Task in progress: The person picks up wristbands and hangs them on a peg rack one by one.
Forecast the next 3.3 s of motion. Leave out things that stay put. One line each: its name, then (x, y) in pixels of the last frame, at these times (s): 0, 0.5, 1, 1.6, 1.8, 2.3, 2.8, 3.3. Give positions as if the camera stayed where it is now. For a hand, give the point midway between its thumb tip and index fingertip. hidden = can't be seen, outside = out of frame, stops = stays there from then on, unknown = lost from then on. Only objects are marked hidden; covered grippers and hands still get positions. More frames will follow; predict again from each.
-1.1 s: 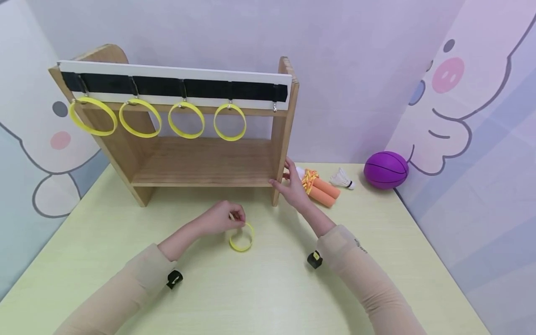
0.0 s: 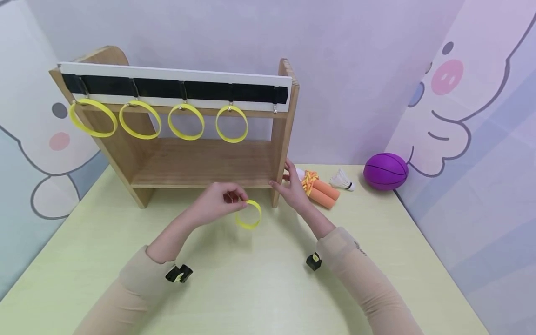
yellow silicone wristband: (248, 215) (262, 190) (277, 170) (274, 133) (270, 121) (266, 121) (269, 131) (271, 126)
left hand: (246, 207) (250, 183) (257, 165) (253, 137) (253, 132) (255, 135) (259, 150) (258, 154)

